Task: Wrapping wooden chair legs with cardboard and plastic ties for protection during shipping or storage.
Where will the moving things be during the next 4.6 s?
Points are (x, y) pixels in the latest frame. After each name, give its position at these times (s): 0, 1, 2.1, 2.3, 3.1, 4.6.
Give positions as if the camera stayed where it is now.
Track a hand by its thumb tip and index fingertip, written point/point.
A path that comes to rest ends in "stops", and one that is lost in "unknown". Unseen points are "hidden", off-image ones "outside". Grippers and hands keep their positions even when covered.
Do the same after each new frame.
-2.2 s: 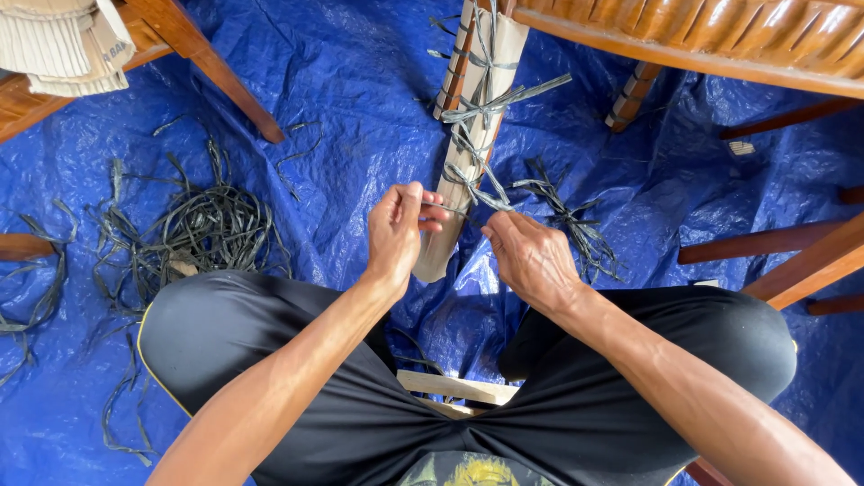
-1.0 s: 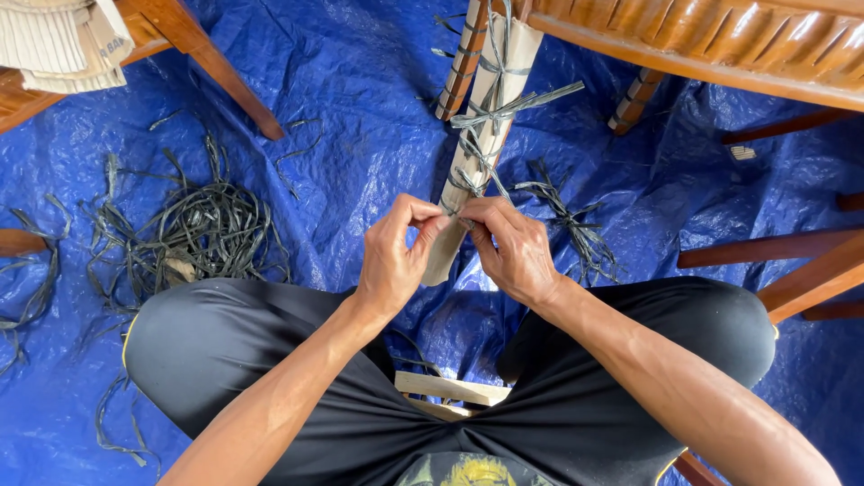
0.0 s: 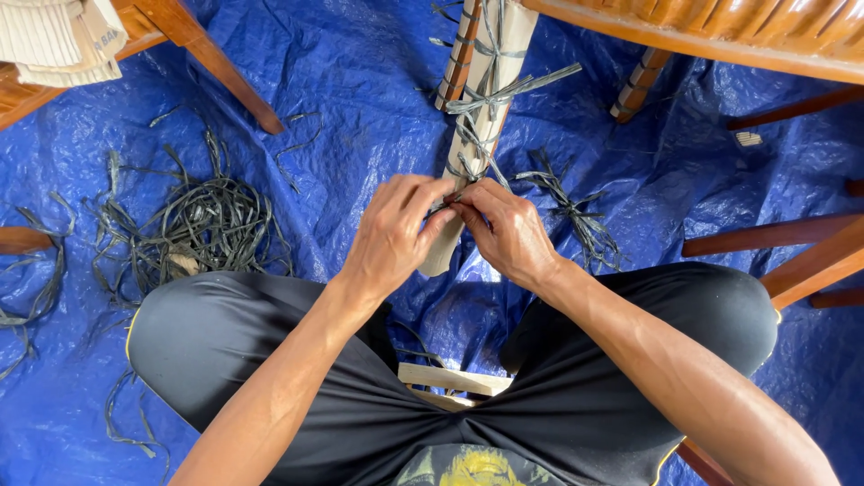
thin dark plastic tie: (452, 200) (450, 196) (451, 206) (453, 208) (458, 210) (470, 205)
left hand: (451, 212)/(448, 181) (439, 200)/(441, 193) (448, 208)/(439, 202) (446, 206)/(442, 198) (449, 212)/(445, 198) (457, 208)/(461, 198)
right hand: (462, 211)/(459, 203) (460, 206)/(466, 204) (461, 217)/(459, 195) (469, 218)/(460, 201) (484, 218)/(471, 205) (526, 168)/(536, 166)

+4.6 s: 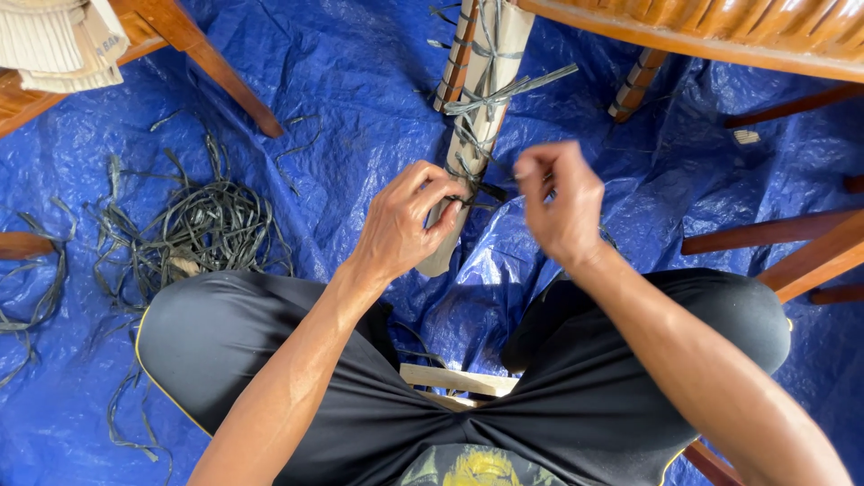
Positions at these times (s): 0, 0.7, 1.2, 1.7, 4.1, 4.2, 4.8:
bundle of dark plastic ties: hidden (565, 180) hidden hidden hidden hidden (807, 175)
thin dark plastic tie: (467, 203) (484, 160) stops
small pale wooden stool: (458, 383) (464, 365) hidden hidden hidden hidden (462, 474)
left hand: (455, 207)/(458, 196) (488, 352)/(489, 340) unknown
right hand: (523, 163)/(533, 160) (543, 154)/(551, 153) (561, 140)/(569, 136) (552, 180)/(560, 174) (683, 246)/(686, 243) (688, 250)/(691, 246) (792, 162)/(751, 189)

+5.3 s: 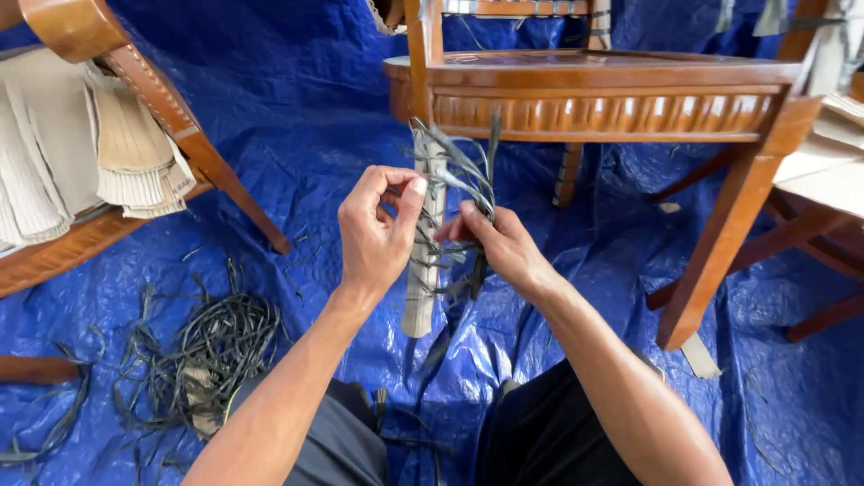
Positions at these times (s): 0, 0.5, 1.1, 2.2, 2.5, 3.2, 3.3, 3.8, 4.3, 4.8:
bundle of dark plastic ties: (481, 223) (471, 229) (460, 240) (499, 276) (476, 279) stops
long grey plastic strip: hidden hidden (408, 173) (367, 185) (411, 209) (423, 208) (426, 208) (424, 216) (472, 203) (512, 215)
left hand: (421, 187)/(419, 188) (422, 186)/(417, 173) (416, 184)/(420, 177) (336, 157)/(351, 159) (396, 186)/(404, 181) (407, 209)/(404, 206) (404, 214)/(404, 206) (409, 226)/(417, 214) (393, 230)/(395, 224) (312, 224)/(315, 225)
right hand: (465, 206)/(454, 241) (454, 223)/(447, 249) (443, 234)/(442, 256) (498, 245)/(506, 231) (432, 233)/(422, 237) (438, 222)/(433, 226) (442, 220)/(440, 221) (435, 227)/(428, 233) (478, 192)/(471, 204) (524, 176)/(518, 185)

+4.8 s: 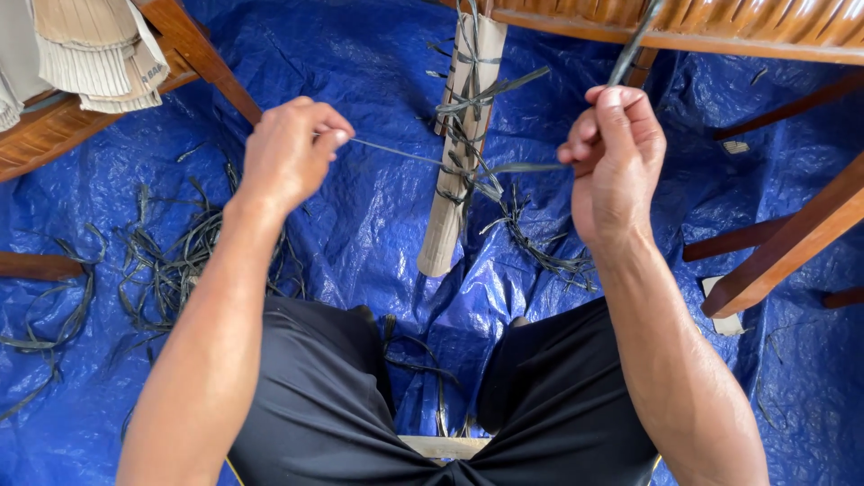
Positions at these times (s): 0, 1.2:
long grey plastic strip: (583, 142) (505, 189)
left hand: (342, 134)/(346, 136) (381, 179)/(388, 160)
right hand: (610, 90)/(598, 101) (508, 197)/(507, 192)

